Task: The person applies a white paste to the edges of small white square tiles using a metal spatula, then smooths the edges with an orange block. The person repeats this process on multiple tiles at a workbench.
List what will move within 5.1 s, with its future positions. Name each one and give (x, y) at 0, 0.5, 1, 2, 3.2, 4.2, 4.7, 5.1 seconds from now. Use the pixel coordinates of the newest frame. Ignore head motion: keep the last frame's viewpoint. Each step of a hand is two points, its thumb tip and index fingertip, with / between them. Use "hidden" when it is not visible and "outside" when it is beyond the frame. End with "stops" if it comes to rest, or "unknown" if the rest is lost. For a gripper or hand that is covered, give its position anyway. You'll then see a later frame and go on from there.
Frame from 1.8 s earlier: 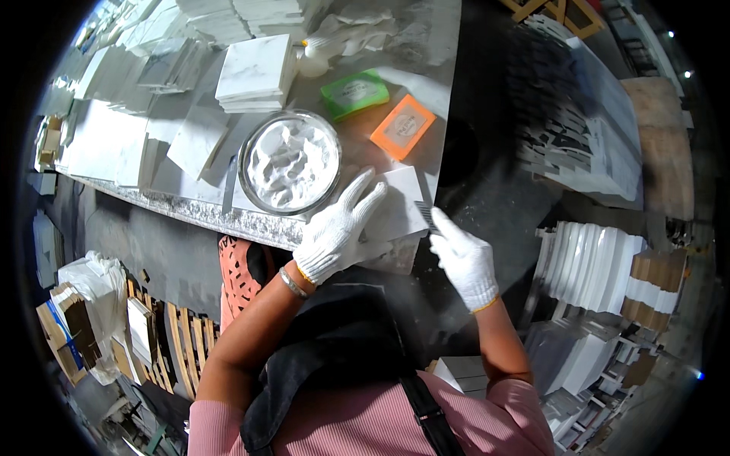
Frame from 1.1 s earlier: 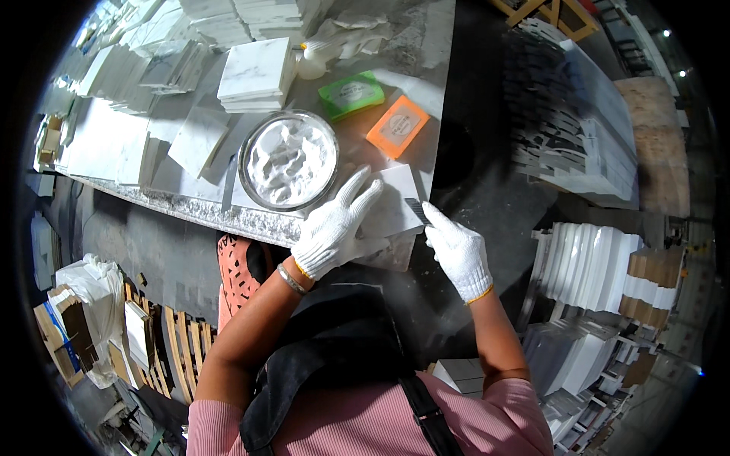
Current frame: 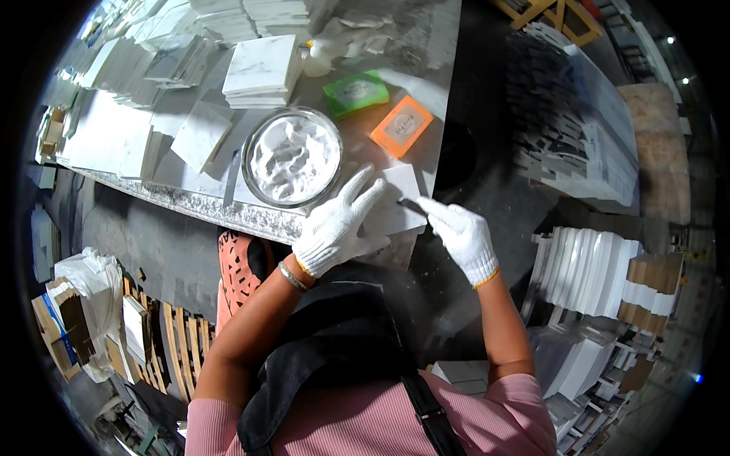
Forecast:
small white square marble tile: (389, 201) (389, 201) (389, 201) (389, 201) (401, 184) (402, 208) (407, 208) (410, 209)
flat metal spatula: (414, 207) (412, 213) (401, 216) (412, 265) hidden (327, 182) stops
orange sanding block: (401, 127) (401, 127) (401, 127) (401, 127) (401, 127) (446, 149) (447, 234) (447, 219)
left hand: (379, 241)/(381, 181) (379, 240)/(381, 182) (379, 240)/(380, 182) (355, 226)/(379, 238) (391, 230)/(389, 195) (398, 241)/(415, 196) (392, 240)/(409, 188) (395, 241)/(410, 192)
right hand: (434, 220)/(424, 201) (432, 226)/(425, 205) (415, 235)/(407, 215) (408, 294)/(416, 254) (327, 185)/(325, 167) (439, 158)/(453, 119) (449, 240)/(457, 206) (446, 222)/(457, 195)

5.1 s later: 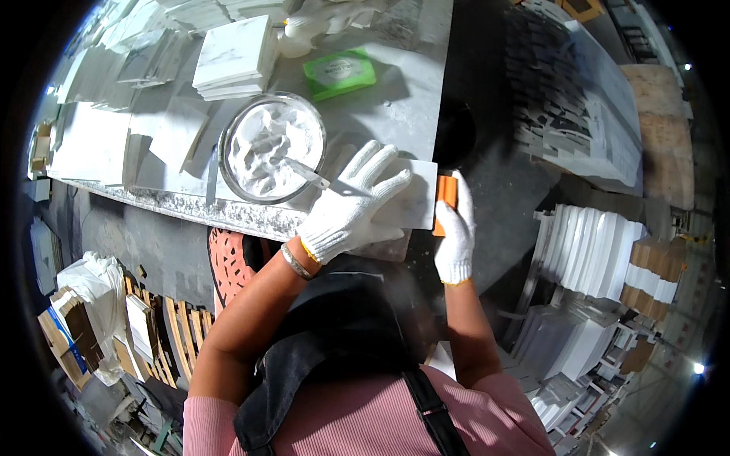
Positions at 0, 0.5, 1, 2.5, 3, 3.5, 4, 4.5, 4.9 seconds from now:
orange sanding block: (445, 203) (449, 221) (446, 204) (446, 214) (442, 192) (440, 179) (435, 216) (436, 239) (437, 234)
right hand: (444, 206)/(455, 177) (442, 220)/(462, 186) (441, 204)/(458, 174) (442, 214)/(457, 183) (438, 191)/(452, 164) (440, 181)/(451, 157) (431, 216)/(447, 186) (431, 229)/(448, 198) (431, 228)/(446, 199)

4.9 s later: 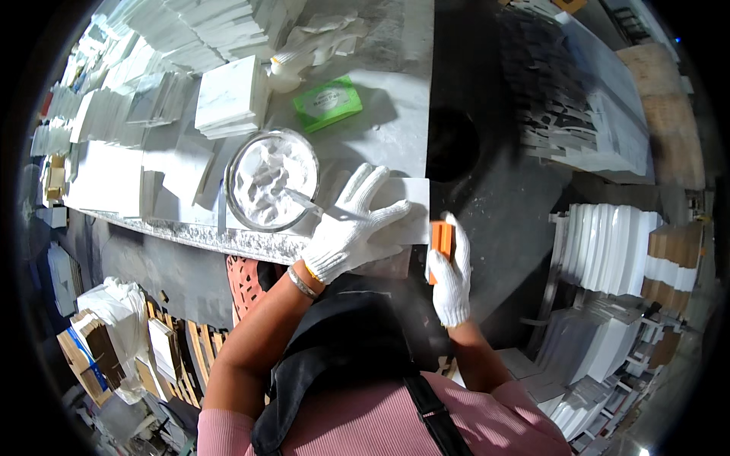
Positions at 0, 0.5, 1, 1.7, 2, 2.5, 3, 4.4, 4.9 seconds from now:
small white square marble tile: (397, 211) (396, 224) (400, 233) stops
orange sanding block: (440, 249) (467, 207) (448, 223) (449, 220) (446, 206) (449, 226) (446, 219) (438, 240) (446, 189)
left hand: (388, 245)/(404, 206) (392, 269)/(386, 213) (399, 270)/(400, 200) (403, 261)/(405, 207) (401, 261)/(404, 207) (403, 260)/(404, 207) (400, 265)/(403, 207) (397, 264)/(408, 211) (396, 263)/(406, 212)
right hand: (432, 243)/(447, 213) (473, 201)/(475, 182) (449, 221)/(460, 191) (444, 223)/(461, 193) (445, 209)/(458, 183) (444, 223)/(460, 192) (444, 224)/(458, 195) (429, 238)/(456, 205) (439, 187)/(453, 163)

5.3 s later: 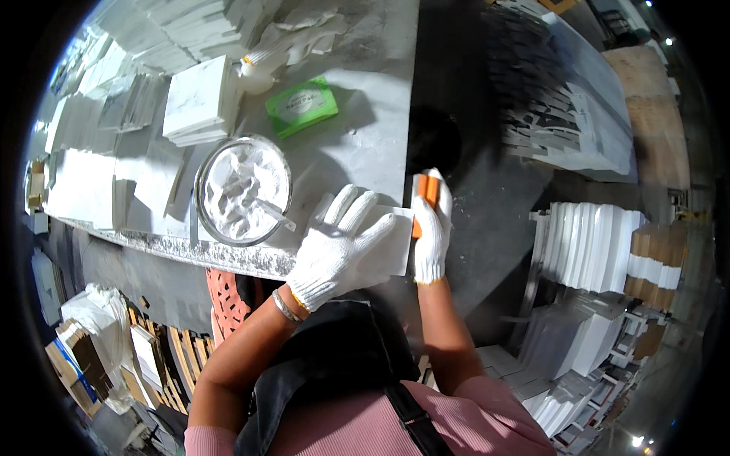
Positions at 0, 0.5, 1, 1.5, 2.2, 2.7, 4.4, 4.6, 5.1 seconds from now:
small white square marble tile: (382, 242) (373, 240) (366, 234) (368, 233) (369, 235) (376, 235) (370, 227) (384, 242) (356, 295)
orange sanding block: (424, 201) (417, 217) (427, 192) (407, 189) (409, 275) (410, 267) (365, 137) stops
left hand: (378, 274)/(388, 221) (371, 274)/(381, 221) (364, 269)/(374, 218) (366, 265)/(377, 217) (371, 269)/(383, 215) (373, 267)/(385, 214) (373, 263)/(354, 198) (382, 279)/(356, 217) (342, 316)/(342, 269)
right hand: (418, 206)/(435, 179) (409, 218)/(429, 187) (432, 190)/(432, 165) (395, 202)/(421, 172) (400, 277)/(424, 241) (401, 267)/(425, 238) (443, 199)/(463, 175) (452, 229)/(444, 208) (375, 312)/(385, 267)

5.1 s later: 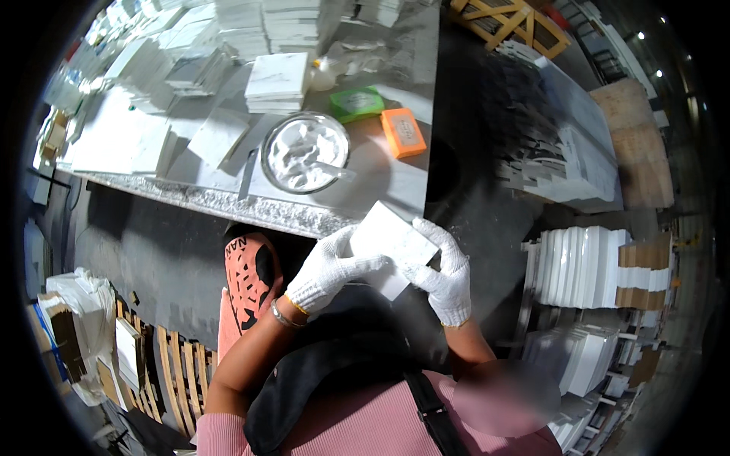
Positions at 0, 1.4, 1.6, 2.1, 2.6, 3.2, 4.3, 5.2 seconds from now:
small white square marble tile: (391, 249) (351, 270) (342, 268) (293, 246) (327, 237) (388, 207) (385, 206) (399, 203)
flat metal spatula: (334, 172) (334, 172) (334, 172) (334, 172) (351, 163) (414, 203) (398, 215) (434, 214)
left hand: (382, 260)/(379, 230) (334, 277)/(338, 259) (331, 275)/(334, 258) (276, 254)/(280, 223) (315, 244)/(311, 218) (377, 219)/(364, 180) (382, 245)/(363, 192) (398, 229)/(389, 165)
right hand: (407, 266)/(416, 227) (403, 237)/(384, 233) (372, 254)/(365, 234) (372, 202)/(366, 188) (373, 170)/(369, 156) (431, 215)/(426, 203) (417, 226)/(412, 211) (434, 230)/(431, 223)

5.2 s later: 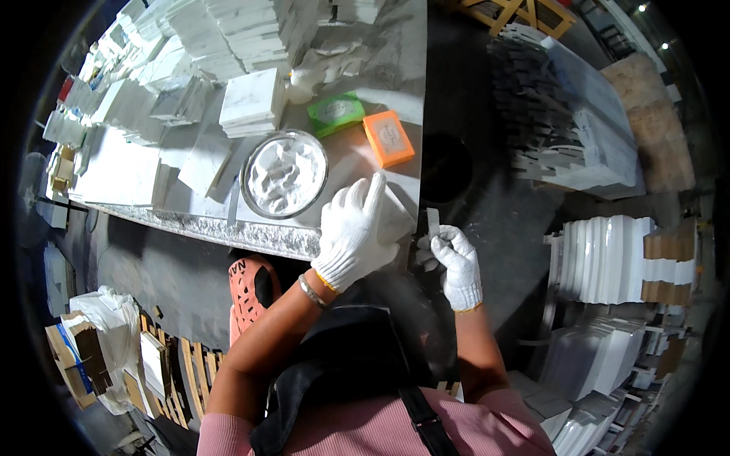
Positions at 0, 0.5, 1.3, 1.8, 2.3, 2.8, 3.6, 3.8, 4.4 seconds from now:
flat metal spatula: (433, 223) (375, 205) (376, 201) (396, 215) (401, 214) (408, 208) (418, 207) (422, 211) (434, 213)
left hand: (393, 244)/(376, 177) (387, 230)/(352, 164) (390, 212)/(383, 185) (390, 214)/(381, 187) (390, 217)/(381, 189) (391, 216)/(381, 193) (389, 222)/(378, 198) stops
right hand: (434, 242)/(431, 234) (403, 246)/(403, 239) (407, 205)/(390, 186) (424, 219)/(411, 205) (431, 230)/(419, 210) (432, 231)/(425, 206) (433, 239)/(432, 208) (433, 244)/(435, 212) (445, 247)/(448, 216)

